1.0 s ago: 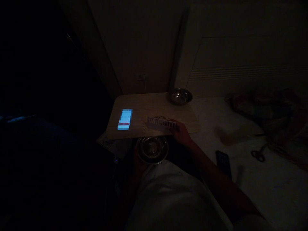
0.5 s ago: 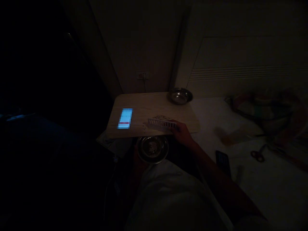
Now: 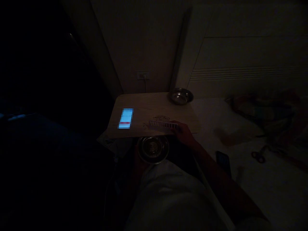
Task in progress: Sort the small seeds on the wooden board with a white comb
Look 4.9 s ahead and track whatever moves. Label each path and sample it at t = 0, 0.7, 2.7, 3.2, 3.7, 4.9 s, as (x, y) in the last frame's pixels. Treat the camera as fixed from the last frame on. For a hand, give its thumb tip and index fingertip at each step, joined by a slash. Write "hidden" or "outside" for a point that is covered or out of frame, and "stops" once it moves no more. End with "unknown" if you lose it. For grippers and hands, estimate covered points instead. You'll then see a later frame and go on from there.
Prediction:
white comb: (164, 126) (158, 126) stops
right hand: (171, 129)/(167, 124) (166, 129)/(161, 125) stops

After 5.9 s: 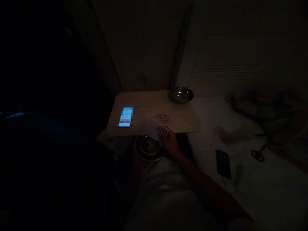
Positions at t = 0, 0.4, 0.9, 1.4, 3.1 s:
white comb: (154, 129) (164, 121) (155, 126) (159, 120) (157, 121)
right hand: (160, 134)/(159, 129) (169, 127)/(168, 122) (161, 130)/(159, 126) (165, 125)/(164, 120) (163, 125)/(161, 120)

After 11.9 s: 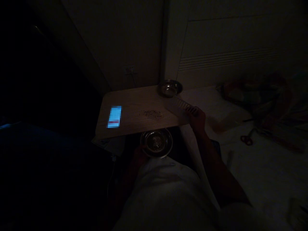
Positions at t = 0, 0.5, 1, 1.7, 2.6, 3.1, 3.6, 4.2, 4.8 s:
white comb: (182, 108) (179, 115) (179, 117) (182, 123) (179, 118) (180, 118) (180, 119) (184, 122) (180, 120)
steel bowl: (156, 142) (161, 140) (162, 139) stops
left hand: (145, 147)/(145, 142) (152, 147)/(151, 143) (152, 146)/(151, 144) (155, 148)/(155, 143) (156, 147)/(157, 144) (157, 147)/(157, 144) (157, 148)/(156, 145) (156, 146)/(158, 144) (157, 146)/(158, 143)
right hand: (187, 112)/(187, 110) (186, 116)/(184, 114) (187, 118)/(185, 117) (187, 123)/(186, 123) (187, 120)/(185, 118) (188, 121)/(186, 120) (188, 120)/(185, 119) (190, 124)/(189, 122) (187, 121)/(185, 120)

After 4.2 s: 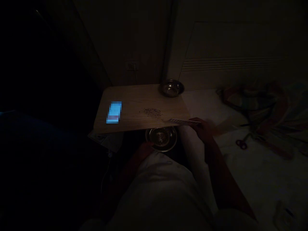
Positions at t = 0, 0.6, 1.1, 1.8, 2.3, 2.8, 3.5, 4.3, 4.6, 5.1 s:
white comb: (184, 122) (181, 120) (182, 122) (181, 121) (181, 122) (183, 122) (175, 115) (177, 111) (176, 113) (177, 114)
right hand: (190, 124)/(188, 123) (187, 122)/(185, 121) (188, 123)/(186, 122) (188, 123)/(186, 121) (189, 122)/(186, 121) (189, 123)/(187, 122) (182, 116)/(182, 114) stops

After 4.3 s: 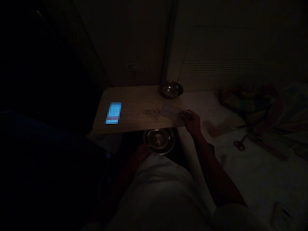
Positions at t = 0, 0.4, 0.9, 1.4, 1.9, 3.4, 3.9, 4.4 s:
white comb: (176, 112) (175, 114) (177, 115) (175, 116) (179, 115) (177, 118) (175, 121) (173, 124)
right hand: (181, 116)/(181, 115) (181, 117)/(181, 116) (182, 117)/(182, 115) (180, 118)/(180, 116) (185, 117)/(185, 116) (183, 120)/(182, 120) (182, 122)/(180, 121) (180, 124)/(178, 124)

